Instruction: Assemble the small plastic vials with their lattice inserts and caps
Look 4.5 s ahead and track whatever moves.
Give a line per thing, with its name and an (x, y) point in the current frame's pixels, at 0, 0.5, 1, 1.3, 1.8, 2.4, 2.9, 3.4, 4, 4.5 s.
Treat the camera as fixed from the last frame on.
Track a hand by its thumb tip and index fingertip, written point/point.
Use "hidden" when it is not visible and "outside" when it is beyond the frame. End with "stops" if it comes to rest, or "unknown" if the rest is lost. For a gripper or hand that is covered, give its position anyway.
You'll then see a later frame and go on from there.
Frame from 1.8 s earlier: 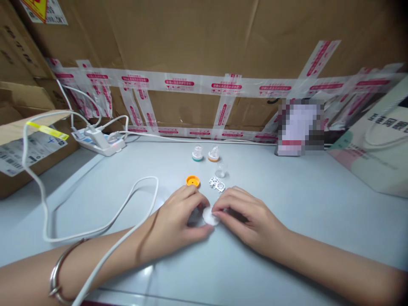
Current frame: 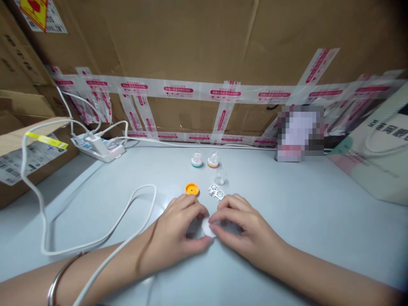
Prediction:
white round cap: (208, 227) (207, 203) (207, 203) (207, 204) (207, 207) (206, 200) stops
left hand: (209, 235)/(209, 222) (206, 216)/(206, 205) (212, 221)/(212, 206) (210, 216)/(208, 202) (207, 211)/(210, 203) (208, 205)/(208, 197) (208, 206)/(212, 201) (207, 204)/(211, 201) (205, 205)/(207, 202) (204, 205)/(208, 203)
right hand: (215, 225)/(210, 226) (218, 204)/(212, 202) (213, 214)/(210, 203) (216, 215)/(212, 199) (216, 212)/(211, 205) (211, 208)/(208, 199) (211, 208)/(207, 198) (211, 208)/(208, 200) (214, 205)/(210, 203) (213, 206)/(208, 204)

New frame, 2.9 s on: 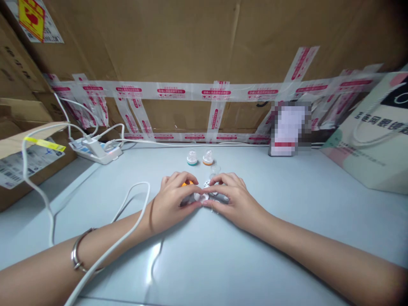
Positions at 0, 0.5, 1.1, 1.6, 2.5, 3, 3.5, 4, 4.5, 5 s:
left hand: (201, 200)/(205, 195) (201, 199)/(205, 195) (199, 200)/(200, 196) (198, 199)/(202, 197) (197, 199)/(202, 198) (197, 200)/(202, 200) (198, 201)/(203, 201) (197, 197)/(201, 190) (191, 203)/(191, 200) (188, 197)/(190, 201)
right hand: (204, 202)/(201, 193) (205, 202)/(202, 195) (207, 199)/(203, 197) (207, 200)/(202, 198) (207, 200)/(201, 199) (208, 201)/(201, 202) (208, 201)/(201, 203) (208, 197)/(201, 192) (205, 205)/(200, 192) (205, 210)/(203, 197)

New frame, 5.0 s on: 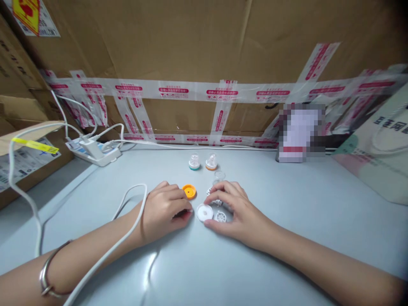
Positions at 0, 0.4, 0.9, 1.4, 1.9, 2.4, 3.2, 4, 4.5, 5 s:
tiny white gear: (192, 211) (201, 212) (201, 212) (201, 215) hidden hidden hidden hidden hidden hidden
tiny white gear: hidden hidden hidden hidden hidden (231, 210) (229, 205) (206, 213) (207, 214) hidden
left hand: (189, 207)/(191, 211) (201, 211)/(204, 213) (196, 213)/(203, 214) (195, 221)/(204, 220) (201, 222)/(203, 211) (203, 220)/(208, 210) (200, 221)/(207, 209) stops
right hand: (208, 222)/(205, 208) (207, 222)/(206, 208) (207, 223)/(206, 207) (207, 223)/(206, 208) (206, 223)/(207, 208) (221, 189)/(221, 189) (233, 205)/(229, 212) (215, 219)/(206, 221) (217, 220)/(208, 220) (223, 208)/(216, 210)

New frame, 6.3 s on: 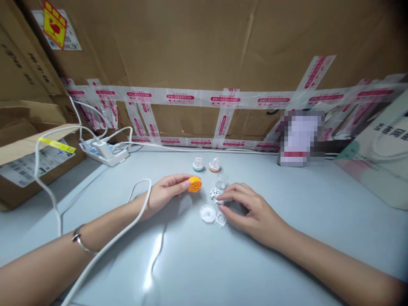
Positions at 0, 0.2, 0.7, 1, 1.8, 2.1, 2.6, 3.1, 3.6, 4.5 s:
orange round cap: (194, 184) (197, 189) (204, 200) (201, 194) (209, 209) stops
left hand: (191, 181)/(198, 180) (197, 188)/(204, 184) (209, 201)/(207, 201) (202, 190)/(200, 196) (221, 230)/(213, 208) (220, 235)/(216, 204) (216, 224)/(211, 210) (214, 224)/(214, 214) (211, 218)/(217, 212) (208, 219)/(214, 207)
right hand: (223, 208)/(217, 203) (214, 227)/(215, 201) (213, 221)/(212, 208) (213, 223)/(213, 209) (211, 225)/(212, 210) (213, 224)/(212, 209) (215, 224)/(211, 210) (211, 226)/(207, 208) (214, 224)/(207, 206) (214, 225)/(210, 202)

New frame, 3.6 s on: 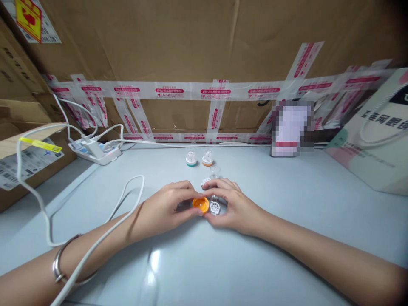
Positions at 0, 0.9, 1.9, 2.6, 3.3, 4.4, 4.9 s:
white lattice holder with stem: (205, 183) (205, 183) (205, 183) (211, 187) (212, 188) (213, 191) (212, 193)
white lattice basket: (213, 194) (213, 194) (215, 192) (217, 187) (217, 189) stops
left hand: (202, 210)/(208, 204) (200, 211)/(206, 199) (203, 191)/(207, 184) (209, 192)/(213, 188) (201, 191)/(216, 194) (199, 191)/(212, 195) (199, 194)/(213, 198)
right hand: (207, 215)/(199, 199) (205, 217)/(202, 195) (216, 192)/(216, 193) (217, 187)/(217, 181) (218, 187)/(211, 182) (218, 194)/(213, 189) (217, 194)/(210, 186)

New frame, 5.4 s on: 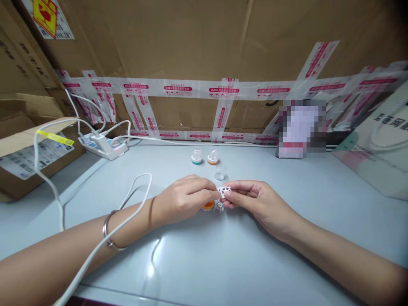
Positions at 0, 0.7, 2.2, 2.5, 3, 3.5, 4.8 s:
white lattice holder with stem: (222, 192) (232, 176) (217, 191) (219, 187) (215, 197) (215, 206) (215, 190)
white lattice basket: (225, 191) (236, 173) (220, 188) (221, 185) (218, 194) (216, 200) (213, 185)
white lattice basket: (219, 206) (219, 206) (213, 183) (218, 184) (214, 194) (214, 200) (213, 188)
left hand: (209, 193)/(221, 198) (222, 205)/(223, 190) (208, 188)/(210, 185) (208, 195)/(218, 193) (214, 202)/(222, 192) (213, 203)/(226, 199) (216, 189)/(221, 181)
right hand: (224, 194)/(217, 187) (232, 175)/(229, 176) (219, 192)/(217, 185) (220, 189)/(216, 184) (219, 196)/(210, 188) (218, 201)/(211, 193) (216, 184)/(225, 181)

